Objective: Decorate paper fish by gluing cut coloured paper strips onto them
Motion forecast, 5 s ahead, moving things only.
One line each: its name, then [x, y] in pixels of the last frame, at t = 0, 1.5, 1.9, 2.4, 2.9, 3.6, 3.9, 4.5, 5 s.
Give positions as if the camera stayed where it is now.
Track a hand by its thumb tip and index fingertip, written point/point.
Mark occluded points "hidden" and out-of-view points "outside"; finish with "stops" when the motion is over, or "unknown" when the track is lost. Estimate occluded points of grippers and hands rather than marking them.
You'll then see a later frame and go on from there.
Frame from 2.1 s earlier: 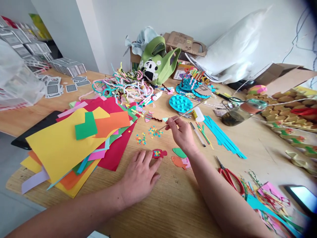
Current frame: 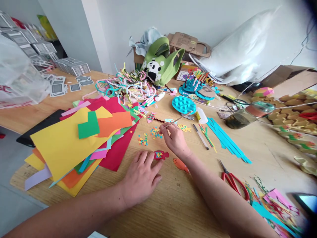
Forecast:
thin wooden stick: [174, 122] [171, 116] [188, 121] [192, 149] [187, 147] [186, 148] stops
right hand: [162, 127]/[160, 132] [159, 123]/[159, 130] [172, 126]/[169, 135] [173, 151]/[170, 156] [170, 151]/[167, 156] stops

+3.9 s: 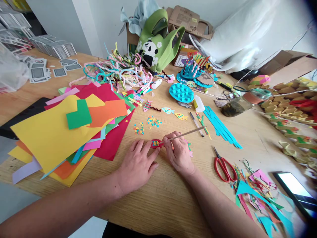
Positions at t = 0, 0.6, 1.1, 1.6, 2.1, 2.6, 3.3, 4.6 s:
thin wooden stick: [182, 135] [181, 135] [181, 135] [186, 133] [203, 148] [174, 151] [201, 144] [196, 144]
red paper fish with coloured dots: [157, 143] [156, 143] [157, 144] [157, 143] [157, 143] [157, 144] [171, 129] [166, 132]
left hand: [157, 163]/[160, 149] [157, 163]/[160, 149] [157, 163]/[160, 148] [157, 163]/[160, 149] [157, 163]/[160, 150] [158, 161]/[157, 151] [161, 123]/[162, 122] [163, 132]/[163, 132]
right hand: [165, 140]/[163, 145] [164, 140]/[162, 145] [164, 140]/[162, 145] [168, 137]/[166, 143] [176, 135]/[171, 134] [167, 142]/[165, 141] [186, 131]/[186, 130] [179, 135]/[180, 132]

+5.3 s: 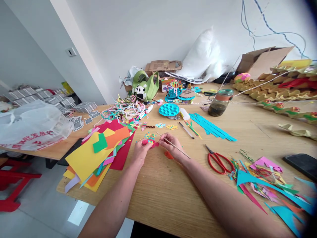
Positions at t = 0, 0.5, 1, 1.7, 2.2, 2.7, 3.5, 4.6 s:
thin wooden stick: [173, 145] [174, 146] [174, 145] [174, 144] [176, 143] [178, 140] [178, 140] [180, 138]
red paper fish with coloured dots: [150, 143] [150, 143] [151, 144] [152, 143] [153, 139] [155, 138] [155, 140] [159, 136]
right hand: [158, 142]/[161, 140] [158, 143]/[161, 141] [158, 142]/[161, 140] [159, 141]/[162, 140] [161, 138]/[165, 137] [163, 137]/[167, 136] [162, 138]/[166, 136] [166, 135]/[170, 134]

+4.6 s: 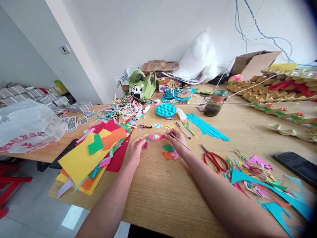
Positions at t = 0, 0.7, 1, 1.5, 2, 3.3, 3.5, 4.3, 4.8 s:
thin wooden stick: [177, 138] [181, 136] [178, 130] [172, 135] [174, 141] [170, 144] [169, 144] [180, 136] [172, 147]
red paper fish with coloured dots: [156, 137] [164, 132] [163, 130] [159, 130] stops
left hand: [146, 140]/[147, 138] [146, 139]/[146, 138] [146, 139]/[146, 138] [145, 139]/[147, 138] [145, 139]/[147, 138] [147, 139]/[148, 139] [147, 139]/[148, 139] [159, 153]/[164, 150] [164, 164]/[170, 159]
right hand: [163, 135]/[167, 134] [172, 132]/[174, 132] [170, 129]/[172, 129] [169, 129]/[169, 129] [170, 134]/[166, 134] [165, 136]/[162, 136] [164, 137]/[160, 136] [169, 130]/[169, 132] [170, 146]/[167, 144]

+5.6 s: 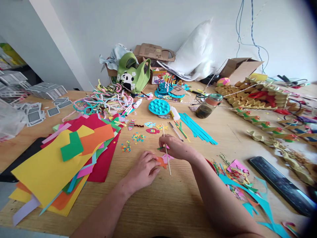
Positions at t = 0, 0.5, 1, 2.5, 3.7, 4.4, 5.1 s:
thin wooden stick: [166, 151] [163, 159] [164, 155] [170, 167] [168, 153] [157, 142] [126, 138]
green paper fish: [162, 149] [156, 156] [154, 155] [146, 151] stops
left hand: [159, 169]/[163, 166] [149, 154]/[150, 157] [149, 153]/[148, 156] [150, 164]/[147, 152] [151, 162]/[150, 152] [159, 157]/[158, 167] [132, 143]/[138, 147]
right hand: [163, 150]/[162, 149] [156, 156]/[155, 156] [156, 154]/[153, 151] [164, 160]/[160, 161] [162, 142]/[159, 143] [158, 147]/[149, 142] [166, 130]/[162, 127]

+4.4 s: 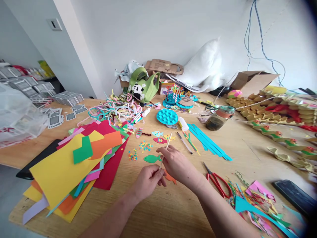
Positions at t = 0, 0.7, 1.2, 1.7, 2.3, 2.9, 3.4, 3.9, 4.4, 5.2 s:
thin wooden stick: [165, 152] [134, 145] [131, 142] [141, 150] [182, 171] [178, 185] stops
white glue bottle with yellow label: [183, 124] [183, 124] [183, 124] [186, 121] [175, 129] [164, 142] [162, 144] [163, 144] stops
left hand: [167, 168]/[165, 180] [139, 151]/[145, 155] [139, 150]/[141, 149] [147, 155]/[150, 158] [160, 175]/[160, 178] [157, 178]/[159, 166] stops
right hand: [165, 157]/[156, 152] [174, 140]/[170, 136] [199, 118]/[197, 119] [185, 122]/[190, 118] [183, 128]/[184, 127] [159, 142]/[163, 139] [158, 144]/[161, 142] [161, 144]/[163, 142] [163, 145]/[163, 142] [163, 145]/[164, 141]

